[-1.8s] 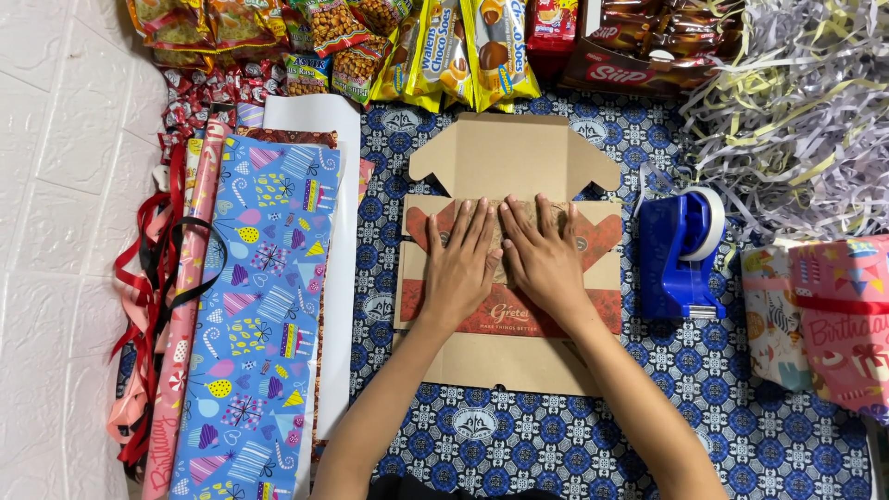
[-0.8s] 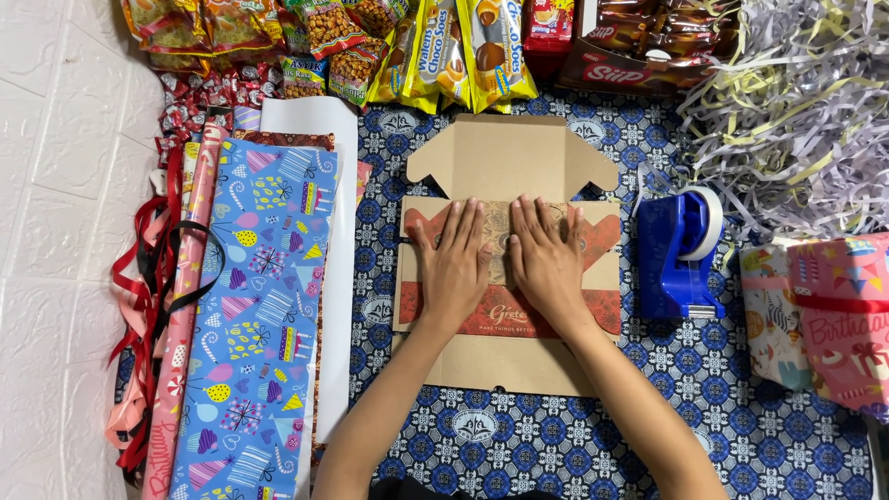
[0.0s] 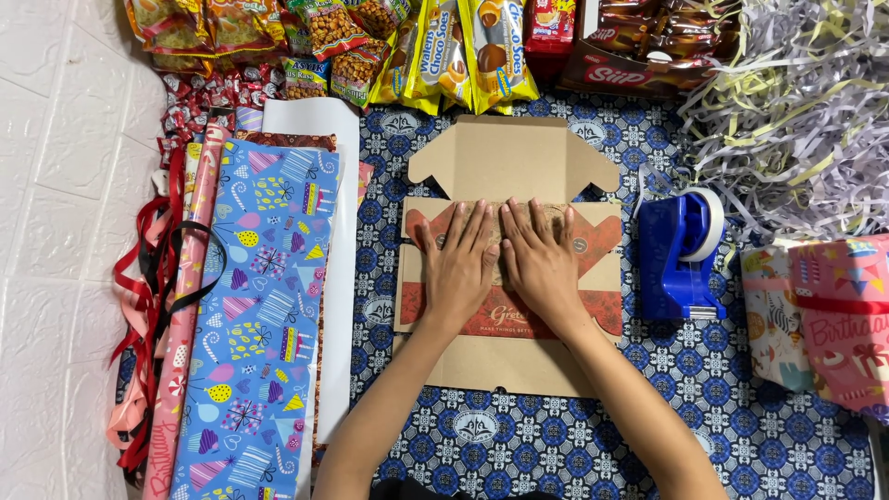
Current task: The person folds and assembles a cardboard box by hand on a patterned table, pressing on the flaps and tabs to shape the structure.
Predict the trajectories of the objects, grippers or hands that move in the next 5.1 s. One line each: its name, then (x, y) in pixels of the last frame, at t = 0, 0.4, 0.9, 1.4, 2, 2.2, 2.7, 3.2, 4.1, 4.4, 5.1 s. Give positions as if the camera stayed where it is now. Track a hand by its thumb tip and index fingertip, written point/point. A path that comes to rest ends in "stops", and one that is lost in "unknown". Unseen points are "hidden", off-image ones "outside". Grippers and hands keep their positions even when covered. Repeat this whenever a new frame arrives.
red and brown cardboard box: (510, 264) (511, 266) (510, 265) (510, 266) (510, 265) (510, 265) (509, 266) (508, 265) (518, 240) stops
left hand: (497, 246)/(492, 209) (483, 240)/(469, 205) (499, 247)/(494, 212) (485, 240)/(472, 206) (499, 245)/(494, 212) (484, 239)/(475, 204) (484, 241)/(469, 203) (498, 249)/(493, 213) (470, 281)/(486, 268) (478, 293)/(500, 291) (434, 327)/(425, 284)
right hand: (506, 243)/(502, 206) (528, 237)/(540, 203) (507, 242)/(507, 207) (527, 234)/(538, 202) (509, 241)/(502, 208) (516, 235)/(514, 203) (512, 238)/(520, 201) (493, 280)/(497, 216) (545, 202)/(541, 180) (526, 303)/(524, 280) (580, 367)/(574, 361)

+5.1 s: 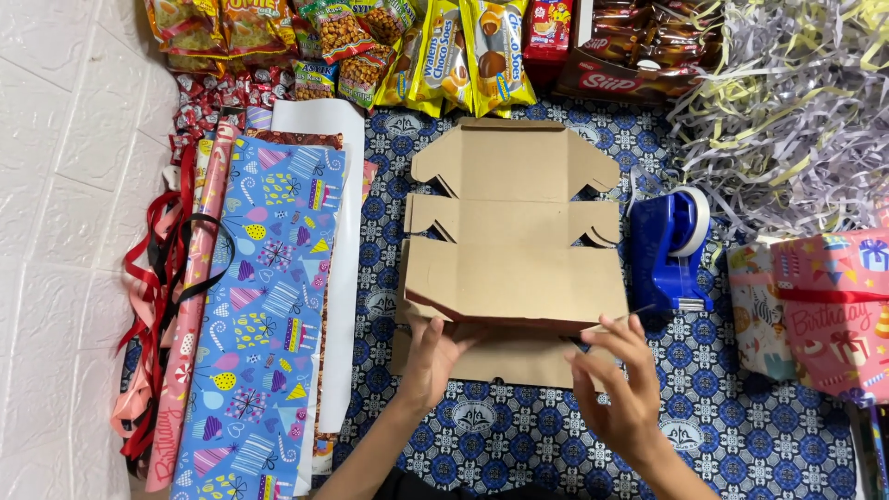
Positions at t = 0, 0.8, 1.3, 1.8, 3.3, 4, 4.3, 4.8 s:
red and brown cardboard box: (514, 236) (510, 245) (527, 210) (503, 227) stops
left hand: (436, 322)/(426, 283) (436, 364)/(445, 364) (456, 334)/(395, 266) (485, 334)/(485, 269) (520, 311)/(523, 271) stops
right hand: (578, 361)/(573, 355) (630, 367)/(609, 323) (596, 339)/(626, 297) (502, 342)/(522, 283) (531, 314)/(536, 277) (532, 296)/(538, 259) (539, 260)/(539, 230) (532, 293)/(542, 261)

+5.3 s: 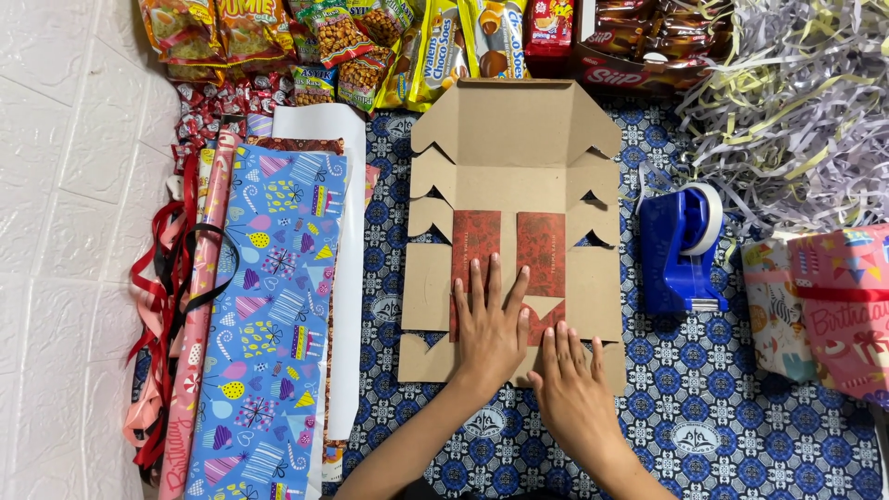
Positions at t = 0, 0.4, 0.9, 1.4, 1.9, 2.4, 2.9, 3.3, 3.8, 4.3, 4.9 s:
red and brown cardboard box: (510, 226) (511, 226) (514, 224) (514, 225) (511, 224) (512, 226) (513, 228) (512, 247) stops
left hand: (527, 311)/(527, 267) (526, 313)/(532, 275) (519, 306)/(523, 265) (481, 304)/(483, 270) (532, 309)/(533, 263) (528, 312)/(532, 269) (534, 314)/(533, 272) (516, 297)/(506, 263) (437, 221)/(416, 202) (522, 245)/(511, 208) (527, 247)/(523, 210)
right hand: (528, 376)/(548, 331) (463, 315)/(476, 277) (432, 251)/(460, 210) (434, 267)/(461, 225) (526, 312)/(527, 265) (443, 341)/(446, 300) (431, 365)/(445, 322) (577, 234)/(583, 225) (613, 219)/(623, 190) (540, 250)/(544, 213) (545, 238)/(553, 206)

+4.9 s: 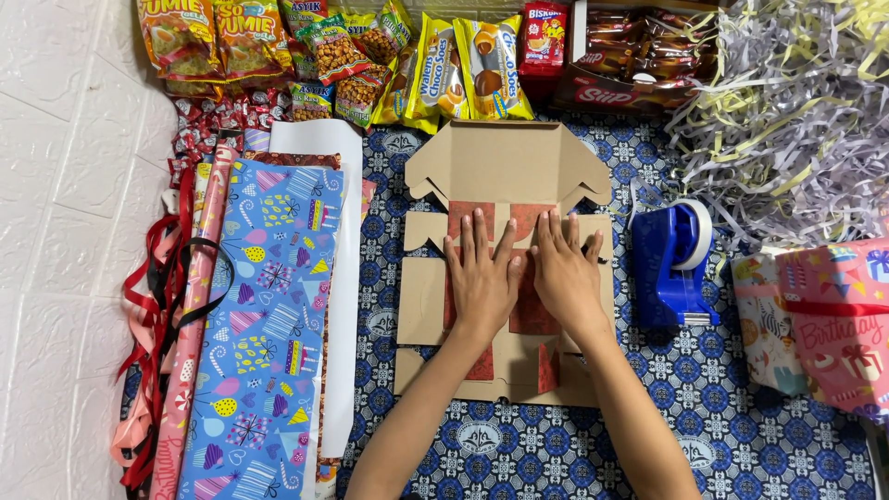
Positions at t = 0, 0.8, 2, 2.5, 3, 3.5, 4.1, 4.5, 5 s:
red and brown cardboard box: (501, 256) (502, 258) (506, 257) (506, 257) (506, 257) (502, 285) stops
left hand: (519, 258)/(514, 222) (518, 259)/(513, 223) (519, 258)/(510, 219) (525, 257)/(514, 219) (531, 257)/(506, 219) (526, 280)/(513, 254) (439, 236)/(406, 212) (505, 252)/(487, 212) (507, 257)/(510, 221)
right hand: (536, 249)/(544, 218) (539, 252)/(546, 221) (490, 254)/(488, 219) (517, 250)/(501, 207) (450, 270)/(437, 235) (526, 230)/(524, 250) (610, 219)/(610, 214) (544, 230)/(537, 212) (535, 256)/(530, 224)

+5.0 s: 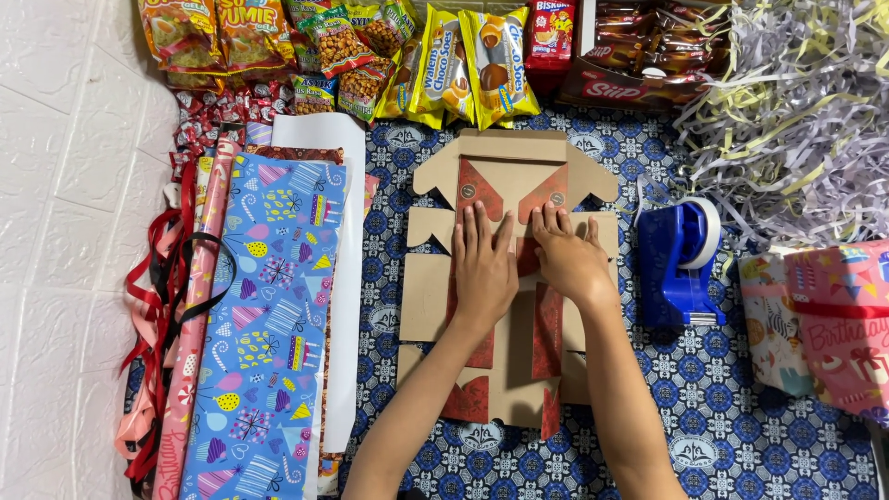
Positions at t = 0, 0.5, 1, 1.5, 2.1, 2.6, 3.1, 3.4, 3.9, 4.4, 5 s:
left hand: (512, 250)/(516, 213) (521, 251)/(524, 214) (522, 250)/(523, 213) (523, 249)/(523, 213) (514, 257)/(508, 218) (521, 261)/(506, 218) (466, 272)/(454, 239) (511, 258)/(499, 221) (524, 245)/(514, 209) (518, 235)/(503, 203) (504, 306)/(510, 284)
right hand: (540, 250)/(536, 217) (539, 220)/(549, 193) (548, 199)/(555, 174) (547, 202)/(556, 175) (500, 232)/(501, 204) (453, 205)/(461, 175) (458, 200)/(467, 169) (457, 202)/(465, 174) (452, 203)/(463, 174) (488, 228)/(477, 210) (527, 327)/(513, 300)

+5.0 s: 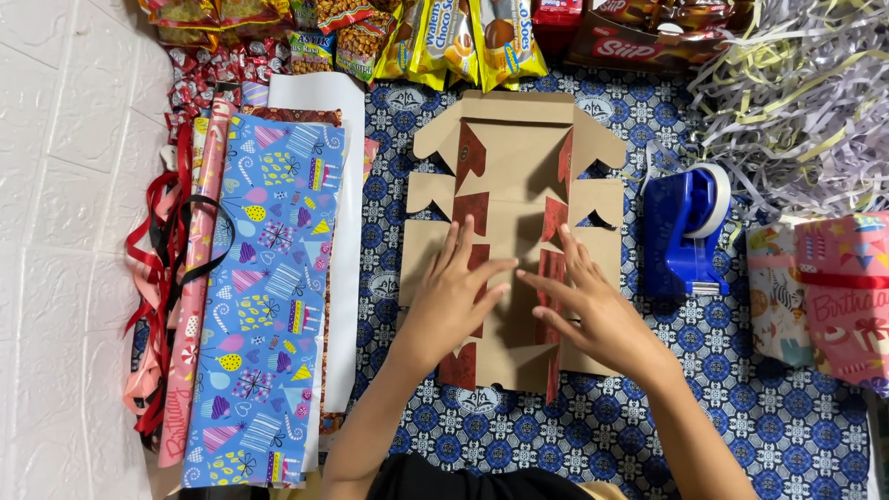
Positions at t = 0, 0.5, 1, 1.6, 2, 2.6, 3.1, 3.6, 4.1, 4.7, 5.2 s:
left hand: (504, 284)/(511, 262) (422, 318)/(430, 307) (417, 320)/(427, 300) (459, 335)/(443, 302) (456, 326)/(448, 299) (448, 311)/(456, 292) (444, 290)/(440, 258) (444, 291)/(442, 263) (443, 293)/(442, 266) (446, 291)/(446, 270) (451, 290)/(455, 271)
right hand: (527, 306)/(513, 278) (580, 384)/(583, 314) (547, 412)/(570, 317) (573, 330)/(581, 290) (497, 347)/(488, 315) (458, 354)/(462, 316) (449, 345)/(452, 306) (447, 345)/(453, 306) (449, 339)/(454, 301) (451, 331)/(455, 298) (460, 315)/(460, 291)

